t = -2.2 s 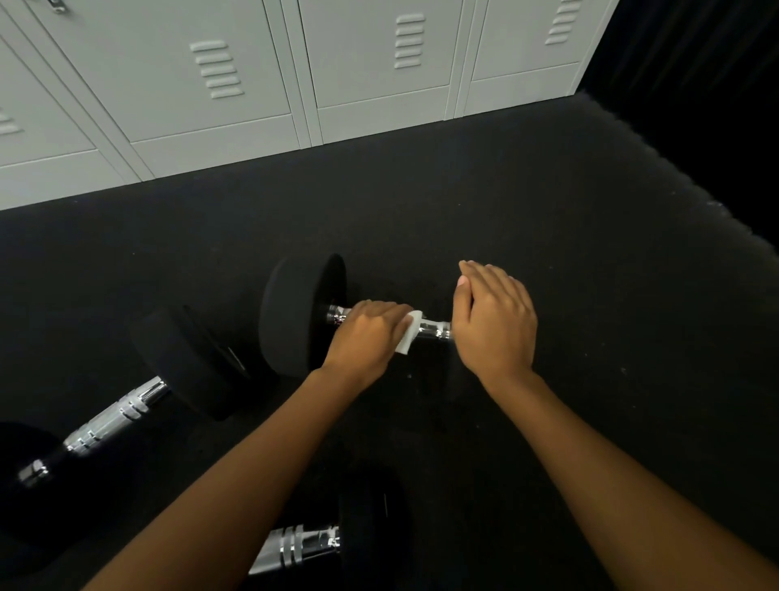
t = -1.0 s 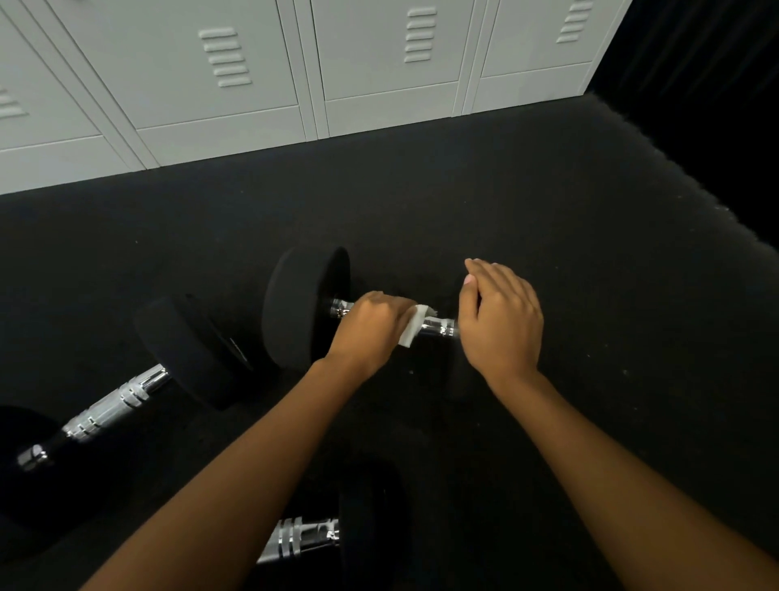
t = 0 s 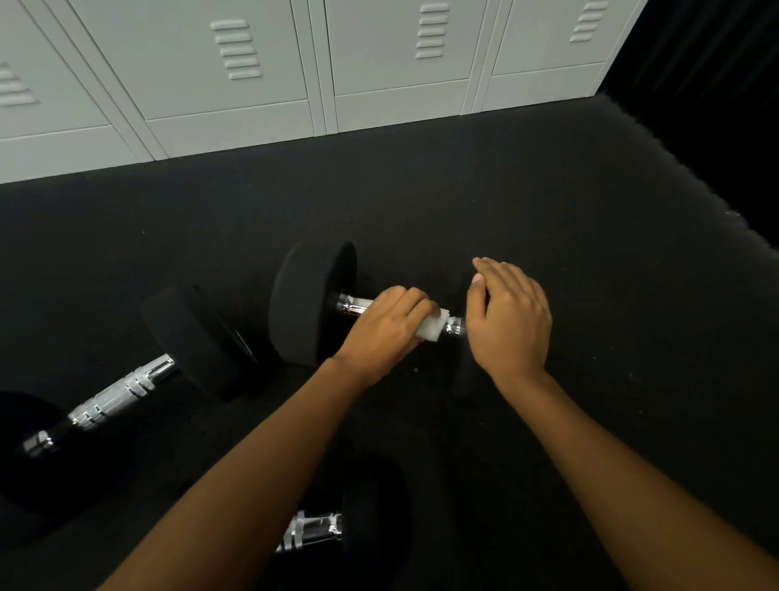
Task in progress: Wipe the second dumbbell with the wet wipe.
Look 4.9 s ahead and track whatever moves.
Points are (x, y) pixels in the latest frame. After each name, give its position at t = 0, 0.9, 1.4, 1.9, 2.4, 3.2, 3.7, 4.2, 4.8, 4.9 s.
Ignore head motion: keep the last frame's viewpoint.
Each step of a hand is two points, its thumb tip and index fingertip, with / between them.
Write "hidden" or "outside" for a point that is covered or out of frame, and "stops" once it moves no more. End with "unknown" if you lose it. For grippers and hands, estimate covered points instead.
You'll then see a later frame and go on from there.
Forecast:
white wet wipe: (432, 324) (424, 325) (429, 323) (423, 318) (422, 318) (441, 336) (440, 333) (438, 343) (439, 344) (446, 340)
left hand: (418, 342)/(433, 310) (420, 328)/(422, 304) (420, 305)/(421, 293) (419, 293)/(410, 304) (418, 292)/(414, 300) (439, 310)/(435, 309) (439, 306)/(433, 312) (445, 301)/(437, 318) (454, 304)/(446, 320) (456, 303)/(449, 322)

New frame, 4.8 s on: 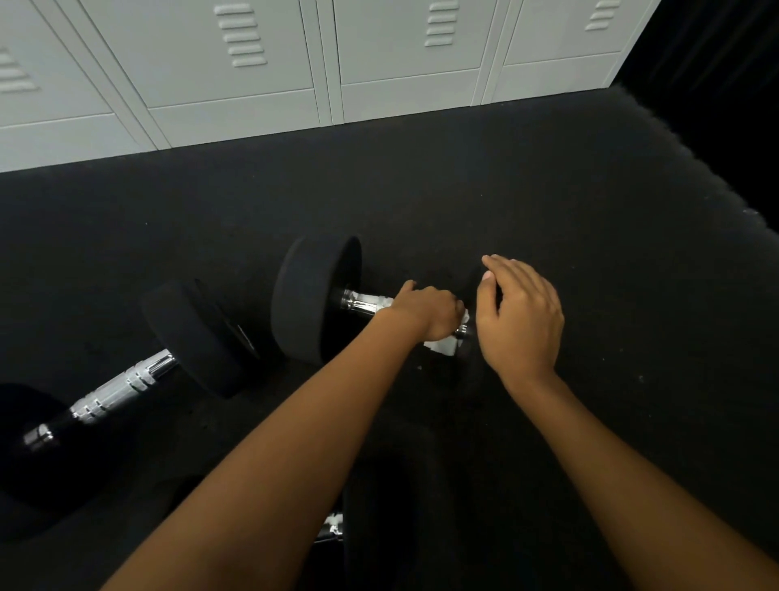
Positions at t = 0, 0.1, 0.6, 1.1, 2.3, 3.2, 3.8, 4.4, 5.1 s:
white wet wipe: (444, 342) (452, 339) (453, 318) (454, 327) (447, 332) (459, 326) (457, 321) (448, 320) (437, 316)
left hand: (461, 302)/(452, 318) (463, 301)/(456, 321) (448, 340)/(447, 315) (431, 336)/(448, 315) (448, 317)/(446, 303) (459, 297)/(451, 313) (447, 338)/(454, 314) (428, 342)/(444, 316) (432, 298)/(424, 301)

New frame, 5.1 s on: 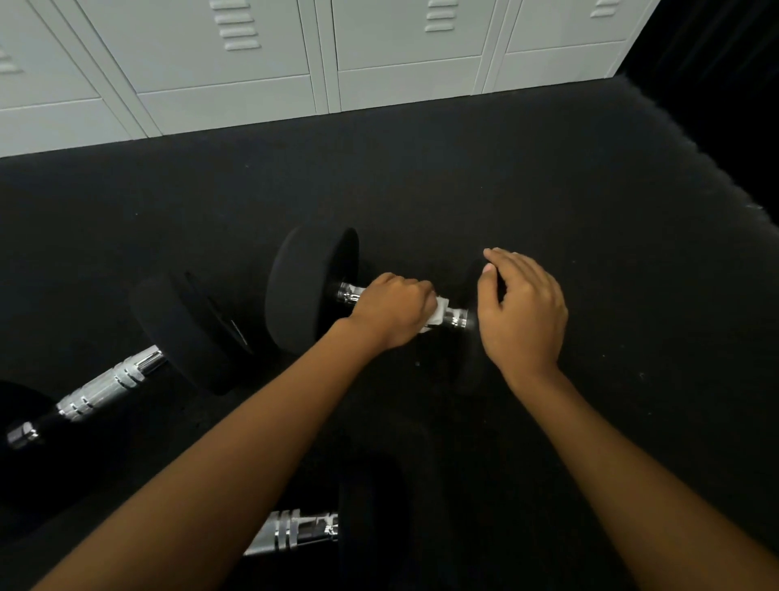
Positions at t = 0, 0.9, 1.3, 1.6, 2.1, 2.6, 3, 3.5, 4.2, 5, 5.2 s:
white wet wipe: (436, 312) (454, 325) (449, 311) (459, 314) (429, 308) (436, 323) (459, 320) (464, 317) (459, 320) (449, 315) (450, 325)
left hand: (431, 293)/(423, 296) (455, 315)/(457, 292) (438, 330)/(444, 315) (437, 335)/(450, 322) (424, 325)/(428, 316) (440, 297)/(444, 291) (462, 292)/(448, 307) (460, 291)/(450, 306) (442, 336)/(459, 306) (435, 334)/(449, 309) (453, 324)/(458, 297)

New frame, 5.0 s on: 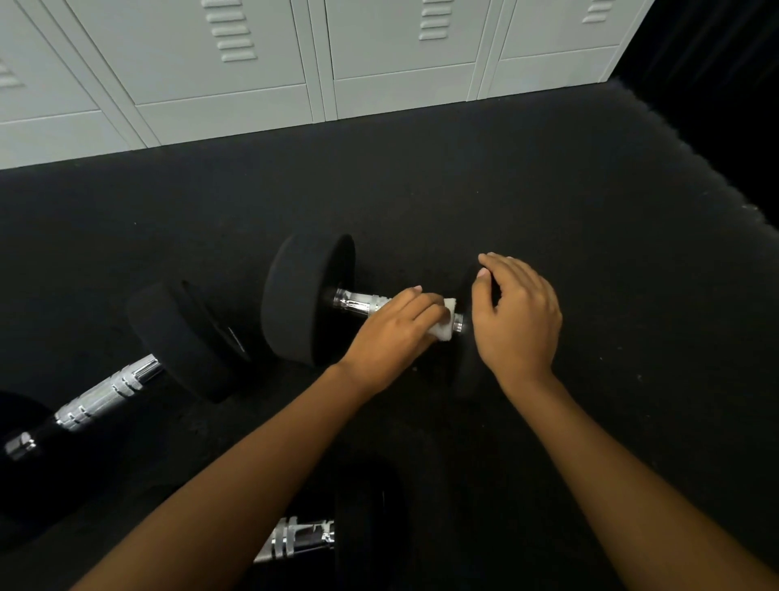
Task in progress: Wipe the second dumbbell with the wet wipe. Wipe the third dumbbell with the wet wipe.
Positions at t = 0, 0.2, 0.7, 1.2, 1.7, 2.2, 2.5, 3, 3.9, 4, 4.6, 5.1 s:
white wet wipe: (444, 319) (446, 330) (428, 317) (413, 336) (257, 460) (179, 547) (181, 565) (188, 557) (190, 557) (200, 553) (212, 567) (192, 558)
left hand: (431, 339)/(444, 313) (449, 329)/(453, 301) (429, 309)/(430, 302) (410, 331)/(415, 312) (251, 459)/(251, 377) (139, 550)/(136, 487) (123, 496)/(147, 468) (139, 498)/(169, 479) (132, 503)/(169, 482) stops
right hand: (485, 271)/(484, 255) (485, 272)/(484, 255) (486, 270)/(487, 253) (472, 271)/(477, 247) (283, 422)/(289, 456) (196, 538)/(207, 508) (188, 557)/(194, 507) (194, 568)/(194, 545) (175, 545)/(191, 527) (173, 532)/(201, 540) (178, 529)/(207, 540) (207, 577)/(200, 538)

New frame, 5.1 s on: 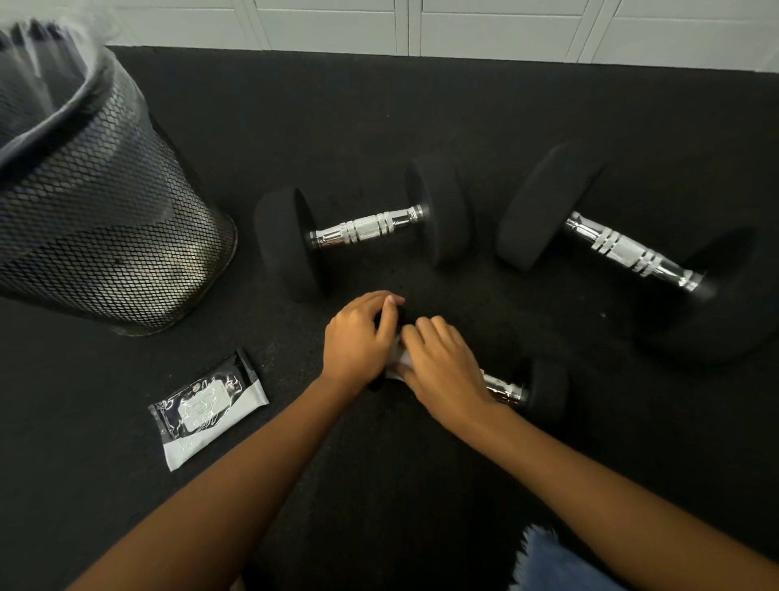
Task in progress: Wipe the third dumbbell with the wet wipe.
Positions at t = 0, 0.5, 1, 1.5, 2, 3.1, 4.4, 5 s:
white wet wipe: (398, 362) (396, 358) (398, 357) (411, 363) (416, 359) (416, 368) (406, 357) (397, 363)
right hand: (401, 381)/(409, 351) (398, 378)/(399, 341) (398, 374)/(400, 341) (409, 370)/(406, 338) (409, 340)/(413, 345) (400, 336)/(415, 359) (396, 348)/(404, 347) (400, 366)/(401, 350)

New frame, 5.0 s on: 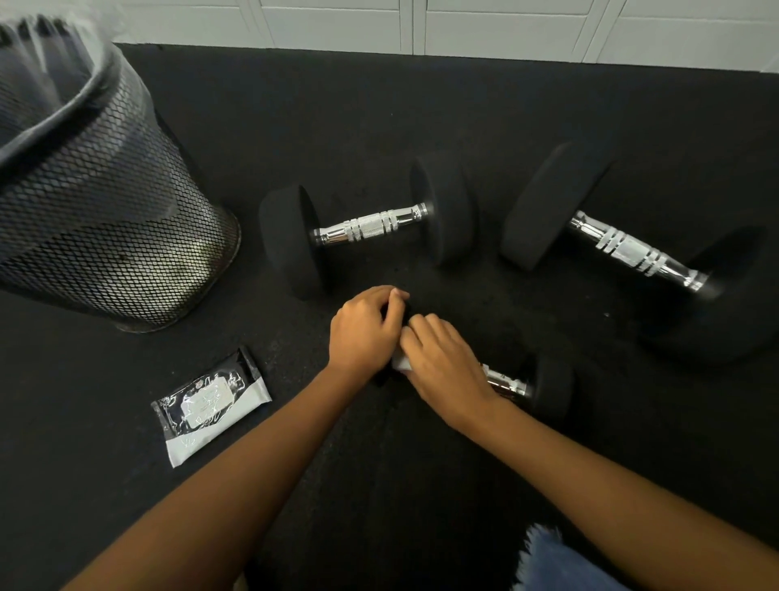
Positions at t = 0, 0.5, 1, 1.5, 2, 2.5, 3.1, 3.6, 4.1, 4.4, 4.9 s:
white wet wipe: (400, 361) (408, 361) (427, 356) (431, 358) (412, 352) (418, 354) (423, 360) (428, 365) (442, 373) (441, 373) (480, 388)
left hand: (395, 289)/(407, 295) (397, 287)/(408, 294) (396, 288)/(408, 293) (395, 289)/(407, 295) (395, 288)/(406, 294) (396, 288)/(407, 295) (396, 288)/(407, 293) (406, 290)/(412, 294) (427, 385)/(439, 349) (422, 382)/(447, 354) (476, 386)/(490, 364)
right hand: (403, 364)/(405, 348) (415, 370)/(408, 367) (431, 346)/(423, 331) (433, 333)/(426, 337) (417, 333)/(414, 335) (431, 384)/(424, 361) (439, 380)/(429, 370) (431, 374)/(435, 364) (495, 381)/(487, 354) (534, 365)/(537, 333) (540, 364)/(536, 338)

